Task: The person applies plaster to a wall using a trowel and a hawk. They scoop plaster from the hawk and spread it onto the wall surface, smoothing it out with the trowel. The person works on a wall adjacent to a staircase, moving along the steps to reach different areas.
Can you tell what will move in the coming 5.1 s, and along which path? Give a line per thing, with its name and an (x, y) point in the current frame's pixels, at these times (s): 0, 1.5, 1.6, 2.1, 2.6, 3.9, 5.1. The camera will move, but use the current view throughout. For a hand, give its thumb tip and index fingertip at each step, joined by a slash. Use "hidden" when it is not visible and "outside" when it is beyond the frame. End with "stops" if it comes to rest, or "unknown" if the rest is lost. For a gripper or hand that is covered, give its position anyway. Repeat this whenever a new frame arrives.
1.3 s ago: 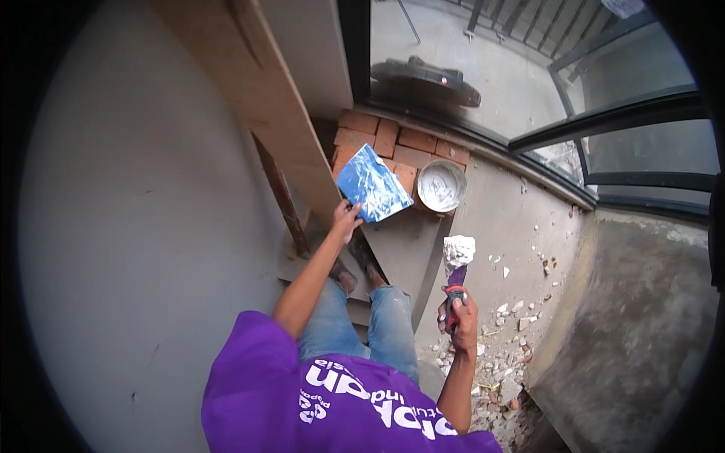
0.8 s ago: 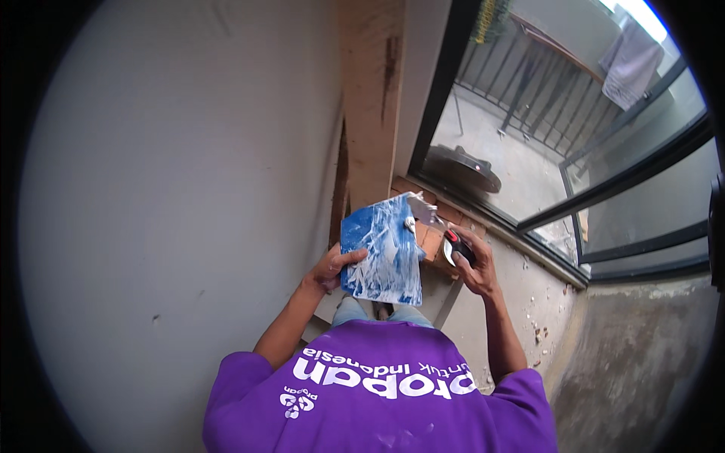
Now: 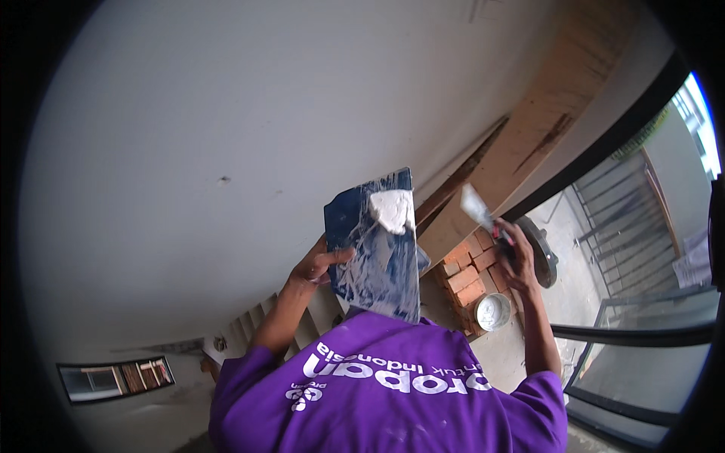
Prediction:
blue plaster hawk board: (374, 246) (255, 272) (253, 272) (259, 268) (264, 270) (275, 275) (283, 275)
putty knife with red and black handle: (488, 222) (312, 190) (311, 177) (342, 169) (325, 170) (290, 178) outside
left hand: (353, 254)/(361, 221) (243, 284)/(241, 262) (243, 285)/(240, 264) (246, 278)/(247, 259) (251, 279)/(253, 260) (261, 284)/(262, 264) (269, 282)/(274, 266)
right hand: (500, 247)/(498, 221) (310, 218)/(315, 193) (306, 200)/(312, 178) (342, 191)/(345, 172) (330, 196)/(333, 177) (295, 195)/(292, 176) outside

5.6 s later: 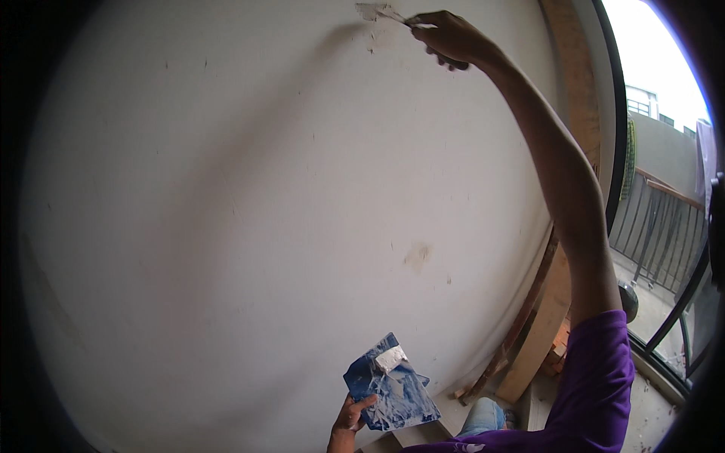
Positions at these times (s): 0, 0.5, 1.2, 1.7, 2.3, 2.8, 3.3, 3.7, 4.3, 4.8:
putty knife with red and black handle: (397, 17) (397, 7) (417, 11) (383, 15) (413, 10) (406, 15) (420, 8) (392, 5) (347, 67) (386, 29)
right hand: (419, 33)/(409, 29) (403, 20)/(401, 24) (425, 22)/(420, 19) (393, 29)/(386, 31) (424, 26)/(414, 24) (423, 31)/(411, 25) (436, 17)/(423, 10) (408, 19)/(397, 13) (351, 91)/(350, 80) (399, 38)/(394, 37)

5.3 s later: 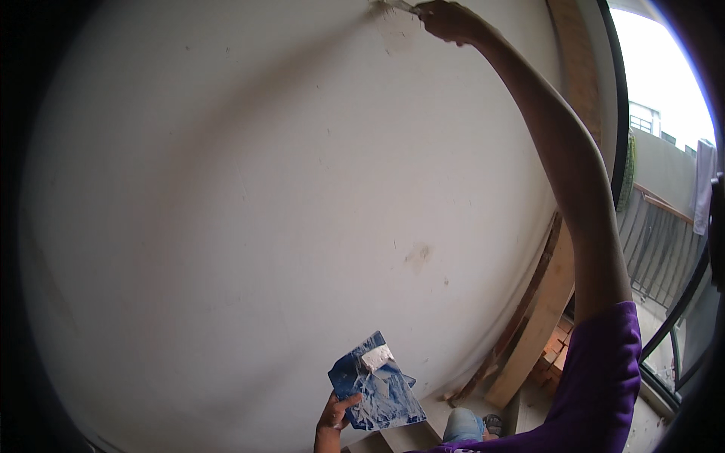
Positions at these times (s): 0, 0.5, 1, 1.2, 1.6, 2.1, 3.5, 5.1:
blue plaster hawk board: (375, 386) (371, 386) (368, 388) (370, 385) (344, 404) (366, 400) (349, 406) (336, 394)
putty knife with red and black handle: (412, 9) (434, 24) (393, 43) (436, 89) (480, 331) (419, 368) (425, 372) (424, 347)
left hand: (360, 397)/(357, 379) (357, 396)/(354, 378) (354, 397)/(353, 375) (353, 397)/(352, 378) (331, 410)/(329, 397) (348, 404)/(351, 397) (328, 411)/(343, 400) (326, 387)/(333, 389)
right hand: (426, 20)/(419, 17) (446, 32)/(438, 24) (403, 52)/(396, 44) (459, 97)/(448, 88) (495, 325)/(485, 331) (430, 370)/(421, 368) (430, 376)/(426, 381) (430, 339)/(426, 338)

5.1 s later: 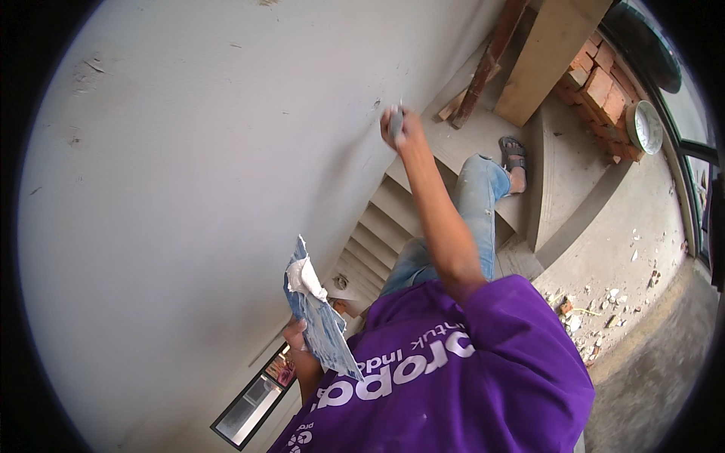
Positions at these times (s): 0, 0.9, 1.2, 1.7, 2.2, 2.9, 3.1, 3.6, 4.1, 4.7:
blue plaster hawk board: (316, 310) (330, 338) (325, 339) (322, 331) (316, 327) (306, 336) (301, 334) (305, 339) (304, 331) (318, 288)
putty knife with red and black handle: (397, 121) (378, 98) (382, 111) (372, 115) (347, 154) (327, 173) (340, 164) (342, 165) (339, 161) (364, 132)
left hand: (299, 320)/(311, 297) (311, 343)/(317, 324) (302, 344)/(312, 331) (302, 331)/(314, 323) (301, 330)/(314, 324) (293, 342)/(306, 327) (286, 342)/(302, 326) (290, 344)/(305, 331) (289, 334)/(304, 324) (306, 300)/(320, 272)
right hand: (400, 104)/(393, 106) (387, 96)/(385, 94) (385, 115)/(385, 111) (368, 126)/(370, 123) (339, 168)/(357, 151) (324, 166)/(327, 158) (328, 170)/(340, 156) (335, 167)/(350, 152) (334, 170)/(343, 156) (365, 147)/(362, 127)

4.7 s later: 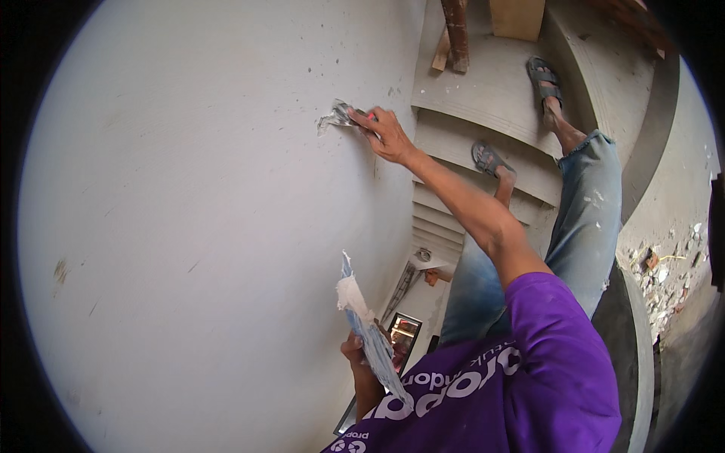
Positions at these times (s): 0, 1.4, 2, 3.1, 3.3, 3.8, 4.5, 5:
blue plaster hawk board: (365, 325) (350, 345) (368, 361) (358, 347) (363, 348) (363, 349) (366, 351) (369, 351)
putty knife with red and black handle: (355, 116) (325, 153) (364, 195) (346, 154) (345, 149) (345, 150) (358, 162) (349, 144)
left hand: (355, 342)/(362, 306) (341, 361)/(352, 336) (359, 378)/(366, 355) (342, 362)/(355, 341) (347, 364)/(361, 343) (346, 364)/(363, 345) stops
right hand: (365, 131)/(347, 112) (317, 160)/(324, 142) (362, 166)/(354, 163) (343, 159)/(351, 135) (342, 155)/(351, 130) (339, 158)/(349, 128) (346, 160)/(356, 134) (342, 129)/(349, 112)

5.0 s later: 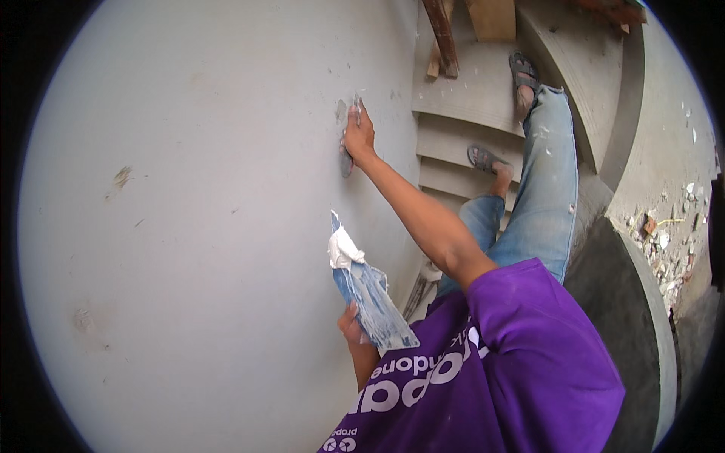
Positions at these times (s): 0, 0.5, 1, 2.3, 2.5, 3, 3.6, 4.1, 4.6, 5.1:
blue plaster hawk board: (367, 288) (367, 290) (379, 285) (389, 266) (392, 269) (387, 275) (386, 279) (378, 279) (375, 274) (370, 272)
putty knife with red and black handle: (355, 125) (343, 128) (353, 147) (367, 32) (356, 42) (343, 85) (374, 100) (362, 140) (421, 178) (447, 226)
left hand: (346, 296)/(364, 286) (346, 299)/(365, 288) (355, 301)/(375, 285) (376, 287)/(386, 262) (376, 289)/(388, 265) (371, 294)/(381, 269) (368, 302)/(382, 279) (359, 302)/(375, 280) (356, 299)/(365, 274) (360, 293)/(353, 267)
right hand: (348, 112)/(355, 103) (344, 123)/(348, 112) (345, 147)/(353, 128) (367, 36)/(379, 30) (358, 46)/(367, 38) (351, 102)/(352, 78) (377, 121)/(368, 99) (362, 152)/(351, 137) (421, 192)/(415, 179) (455, 234)/(453, 228)

